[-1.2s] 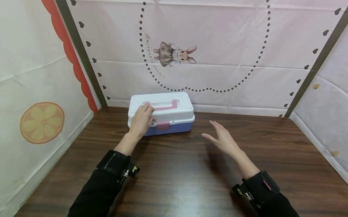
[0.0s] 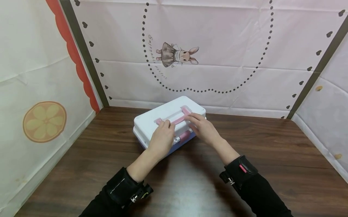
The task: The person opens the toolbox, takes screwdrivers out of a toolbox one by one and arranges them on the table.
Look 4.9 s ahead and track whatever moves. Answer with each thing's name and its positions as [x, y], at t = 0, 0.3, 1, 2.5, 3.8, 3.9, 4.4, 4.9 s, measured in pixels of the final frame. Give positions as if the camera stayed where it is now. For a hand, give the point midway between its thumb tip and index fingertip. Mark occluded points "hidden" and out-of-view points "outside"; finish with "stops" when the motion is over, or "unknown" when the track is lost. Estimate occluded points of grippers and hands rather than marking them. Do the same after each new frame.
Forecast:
blue toolbox with white lid: [170, 125] [174, 130] [183, 138] [199, 146] stops
left hand: [167, 131] [174, 134] [161, 126] [183, 148] [210, 161] stops
right hand: [180, 122] [186, 125] [197, 128] [209, 130] [211, 138] [210, 138] [210, 138] [215, 135]

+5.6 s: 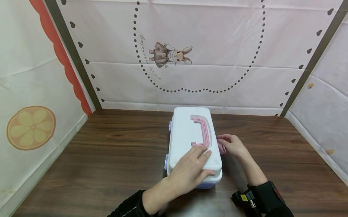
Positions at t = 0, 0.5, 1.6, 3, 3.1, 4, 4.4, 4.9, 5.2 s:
blue toolbox with white lid: [194, 146] [192, 146] [188, 142] [182, 144] [179, 146] [168, 149] stops
left hand: [206, 161] [201, 155] [208, 157] [146, 138] [136, 138] [103, 164] [106, 165] [108, 133] [116, 130]
right hand: [211, 138] [208, 136] [197, 131] [203, 141] [202, 141] [204, 145] stops

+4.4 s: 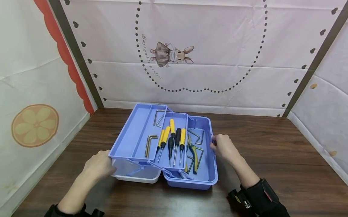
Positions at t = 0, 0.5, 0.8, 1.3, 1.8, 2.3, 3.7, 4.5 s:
yellow-handled screwdriver: [173, 131] [173, 131] [173, 131] [173, 131] [173, 131] [173, 131] [174, 116] [234, 120]
left hand: [107, 163] [110, 131] [117, 128] stops
right hand: [205, 145] [205, 145] [205, 145] [205, 145] [192, 130] [167, 124] [168, 109] [224, 113]

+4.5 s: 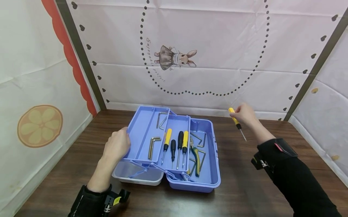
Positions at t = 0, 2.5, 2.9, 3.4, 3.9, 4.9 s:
yellow-handled screwdriver: [237, 122] [276, 159] stops

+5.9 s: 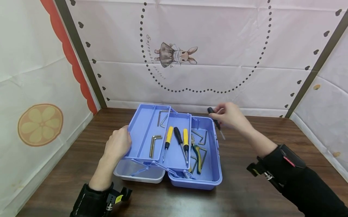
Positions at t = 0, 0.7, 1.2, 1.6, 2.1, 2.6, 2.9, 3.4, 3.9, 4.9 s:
short black screwdriver: [216, 121] [265, 143] [274, 156] [274, 159] stops
right hand: [205, 116] [252, 136] [262, 149] [262, 152] [263, 151] [242, 133] [216, 126] [179, 128] [170, 133] [170, 132]

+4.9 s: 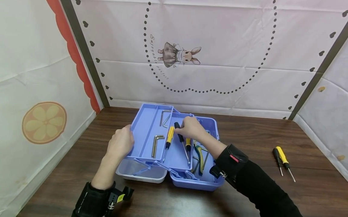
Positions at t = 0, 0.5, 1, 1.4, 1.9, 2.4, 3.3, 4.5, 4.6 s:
long black screwdriver: [181, 137] [182, 125] [211, 111] [241, 122] [260, 142] [269, 154] [271, 160] [269, 154] [269, 154]
right hand: [173, 132] [174, 119] [203, 106] [229, 117] [250, 137] [259, 148] [260, 150] [194, 125] [187, 125]

